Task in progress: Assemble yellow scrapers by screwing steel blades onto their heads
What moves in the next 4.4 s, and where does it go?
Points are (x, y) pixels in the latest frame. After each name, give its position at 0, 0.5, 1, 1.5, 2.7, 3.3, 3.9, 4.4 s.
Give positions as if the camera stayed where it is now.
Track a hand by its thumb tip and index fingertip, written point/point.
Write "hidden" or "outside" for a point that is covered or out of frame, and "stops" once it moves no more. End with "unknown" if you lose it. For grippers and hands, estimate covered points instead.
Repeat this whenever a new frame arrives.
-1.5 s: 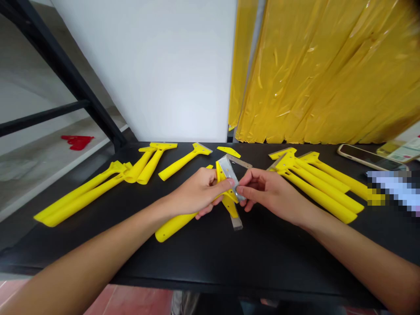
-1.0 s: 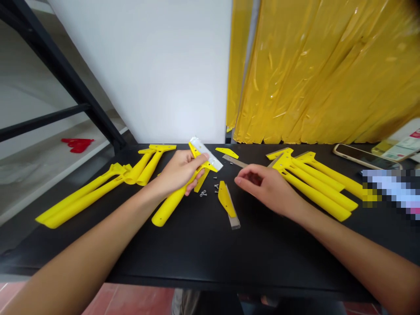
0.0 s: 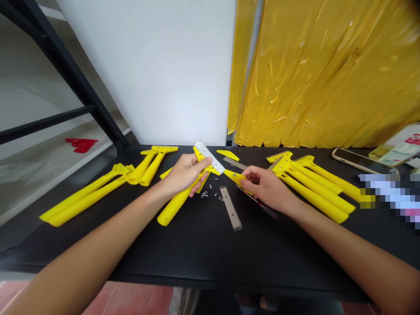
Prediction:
yellow scraper handle: (186, 190) (186, 194) (187, 198) (187, 199) (192, 204) stops
steel blade: (211, 157) (214, 161) (218, 168) (219, 168) (223, 175) (230, 176) stops
yellow clamp plate: (238, 179) (247, 175) (248, 166) (244, 167) (230, 178) (227, 179) (231, 180) (229, 182)
left hand: (215, 159)/(206, 178) (219, 164)/(204, 183) (224, 171)/(210, 187) (224, 172)/(210, 186) (227, 182)/(221, 193) (235, 189)/(222, 198) (237, 190)/(222, 199) (232, 188)/(223, 197)
right hand: (240, 181)/(243, 183) (241, 176)/(245, 169) (246, 165)/(245, 165) (243, 170)/(247, 172) (230, 184)/(225, 170) (227, 183)/(227, 179) (229, 185)/(234, 189) (230, 193)/(231, 188)

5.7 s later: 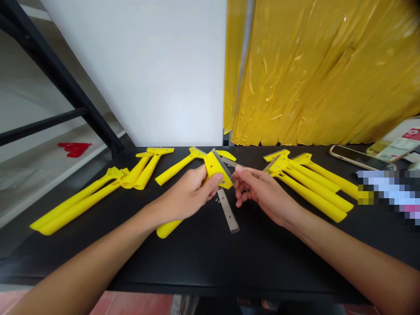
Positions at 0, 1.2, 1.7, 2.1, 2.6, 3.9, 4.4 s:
yellow scraper handle: (192, 199) (204, 193) (203, 217) (204, 217) (201, 216) (202, 220) (179, 180)
steel blade: (224, 166) (247, 189) (241, 193) (242, 194) (238, 194) (241, 189) (200, 148)
yellow clamp plate: (219, 170) (239, 191) (235, 198) (236, 199) (234, 199) (236, 194) (197, 152)
left hand: (225, 177)/(214, 190) (229, 199)/(233, 184) (238, 202)/(233, 210) (238, 200)/(231, 213) (238, 204)/(227, 213) (240, 197)/(228, 213) (201, 152)/(203, 165)
right hand: (235, 168)/(232, 180) (234, 177)/(233, 184) (228, 191)/(228, 197) (227, 192)/(227, 197) (228, 193)/(227, 194) (232, 190)/(224, 189) (242, 179)/(239, 179)

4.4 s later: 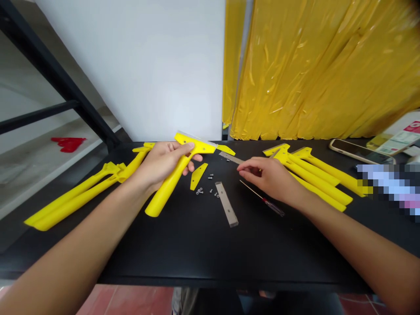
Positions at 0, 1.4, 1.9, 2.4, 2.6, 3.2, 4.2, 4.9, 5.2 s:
yellow scraper handle: (176, 174) (179, 178) (185, 195) (196, 210) (197, 211) (197, 211) (210, 225) (208, 230) (207, 230)
steel blade: (198, 141) (199, 149) (214, 157) (222, 171) (222, 171) (223, 171) (246, 191) (245, 198) (245, 198)
yellow clamp plate: (195, 145) (198, 154) (212, 163) (218, 175) (219, 176) (218, 175) (242, 196) (242, 204) (241, 204)
dark red screwdriver: (266, 201) (266, 201) (266, 201) hidden hidden hidden (288, 152) (266, 177) (258, 182)
small silver screw: hidden (204, 184) (215, 162) (216, 173) (215, 173) (215, 174) (230, 189) (231, 195) (231, 195)
left hand: (198, 145)/(201, 158) (202, 155)/(200, 163) (218, 166)/(216, 180) (227, 178)/(222, 190) (227, 179)/(224, 190) (224, 181)/(221, 192) (243, 195)/(243, 208) (244, 202)/(246, 215) (243, 202)/(245, 215)
right hand: (241, 173)/(238, 173) (205, 183)/(201, 186) (221, 165)/(218, 165) (217, 173)/(216, 175) (217, 173)/(217, 175) (218, 175)/(217, 176) (300, 154)/(305, 152) (270, 173)/(268, 172) (262, 180)/(258, 179)

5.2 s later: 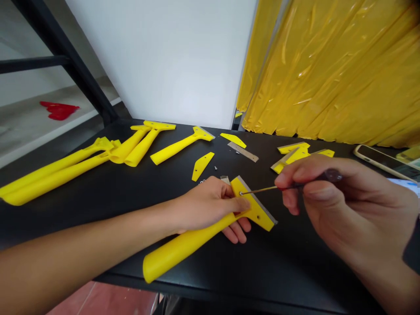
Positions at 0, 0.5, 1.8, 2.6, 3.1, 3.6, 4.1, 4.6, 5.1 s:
yellow scraper handle: (207, 231) (207, 232) (206, 232) (206, 232) (206, 232) (206, 232) (206, 235) (193, 199) (189, 177)
steel blade: (258, 199) (256, 199) (254, 199) (254, 199) (254, 199) (254, 199) (254, 198) (234, 150) (224, 140)
yellow clamp plate: (252, 206) (250, 205) (249, 205) (249, 204) (248, 205) (248, 204) (248, 204) (229, 158) (219, 145)
dark red screwdriver: (299, 185) (294, 200) (286, 195) (290, 192) (289, 190) (287, 185) (293, 184) (292, 173) (266, 176)
small silver screw: (241, 193) (241, 195) (240, 195) (239, 195) (240, 195) (240, 195) (240, 194) (225, 160) (218, 150)
left hand: (256, 204)/(256, 219) (257, 206)/(252, 225) (260, 206)/(251, 224) (256, 206)/(251, 221) (255, 206)/(250, 221) (255, 206)/(251, 219) (256, 204)/(252, 219) (232, 167)/(221, 182) (216, 156)/(214, 149)
right hand: (300, 183)/(297, 181) (275, 206)/(286, 199) (268, 202)/(281, 196) (274, 197)/(278, 192) (273, 199)/(274, 187) (275, 192)/(279, 183) (284, 184)/(294, 174) (288, 176)/(300, 170) (260, 184)/(261, 184)

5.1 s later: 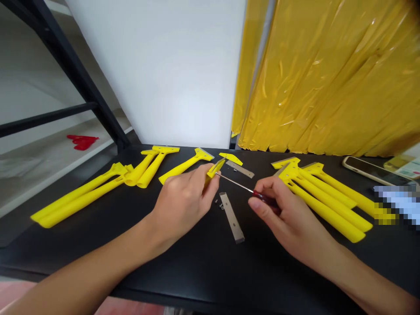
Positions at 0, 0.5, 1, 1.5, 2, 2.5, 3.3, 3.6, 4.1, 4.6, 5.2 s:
yellow scraper handle: (194, 197) (200, 197) (199, 195) (196, 194) (198, 196) (198, 196) (197, 194) (198, 194) (188, 185) (179, 182) (181, 179)
steel blade: (220, 164) (227, 167) (227, 165) (221, 168) (223, 171) (222, 170) (222, 168) (222, 169) (211, 151) (207, 154) (208, 151)
yellow clamp plate: (217, 169) (222, 173) (222, 172) (216, 176) (218, 178) (217, 177) (217, 175) (218, 174) (209, 157) (203, 160) (206, 158)
dark red screwdriver: (255, 193) (252, 202) (250, 200) (246, 206) (247, 205) (247, 203) (247, 204) (248, 204) (241, 208) (236, 212) (229, 211)
left hand: (215, 178)/(213, 172) (216, 183)/(218, 172) (217, 183)/(218, 170) (218, 178)/(207, 195) (220, 181)/(209, 197) (218, 181)/(208, 194) (216, 180)/(210, 185) (217, 179)/(210, 185) (213, 159)/(210, 174) (200, 154)/(193, 174) (200, 150)/(195, 175)
right hand: (252, 200)/(254, 200) (250, 196)/(252, 220) (246, 191)/(243, 212) (244, 193)/(245, 222) (244, 193)/(245, 217) (245, 192)/(246, 215) (243, 194)/(252, 220) (244, 195)/(255, 220) (247, 194)/(240, 195) (220, 212)/(223, 211) (224, 209)/(223, 212)

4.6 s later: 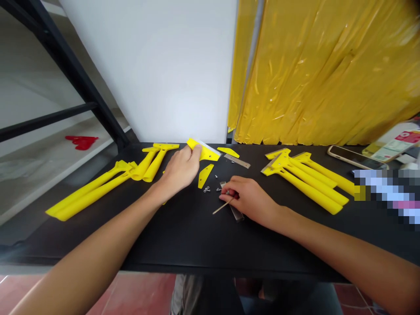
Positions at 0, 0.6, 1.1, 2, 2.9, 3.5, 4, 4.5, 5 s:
yellow scraper handle: (184, 172) (185, 169) (192, 178) (200, 181) (203, 206) (204, 205) (206, 188) (196, 180) (197, 176)
steel blade: (207, 147) (209, 143) (222, 157) (232, 166) (239, 186) (239, 184) (237, 174) (236, 170) (237, 168)
yellow clamp plate: (204, 152) (207, 150) (218, 164) (226, 168) (233, 188) (234, 187) (232, 176) (232, 174) (232, 172)
dark red screwdriver: (235, 197) (229, 196) (254, 166) (266, 163) (254, 180) (250, 170) (257, 167) (263, 168) (263, 169)
small silver screw: hidden hidden hidden (229, 177) (235, 197) (236, 197) (234, 188) (233, 185) (233, 183)
small silver screw: hidden (221, 189) (235, 163) (239, 164) (229, 178) (230, 178) hidden hidden hidden
left hand: (201, 147)/(195, 165) (201, 143)/(197, 166) (214, 156)/(211, 160) (228, 171)/(219, 177) (237, 188)/(234, 193) (237, 183)/(230, 195) (232, 173)/(226, 184) (224, 179)/(227, 172) (225, 179)/(227, 172)
right hand: (222, 198)/(224, 197) (225, 195)/(224, 198) (236, 165)/(239, 173) (241, 162)/(240, 168) (232, 178)/(228, 179) (228, 178)/(232, 172) (240, 163)/(243, 172) (239, 166)/(258, 184) (239, 174)/(249, 180)

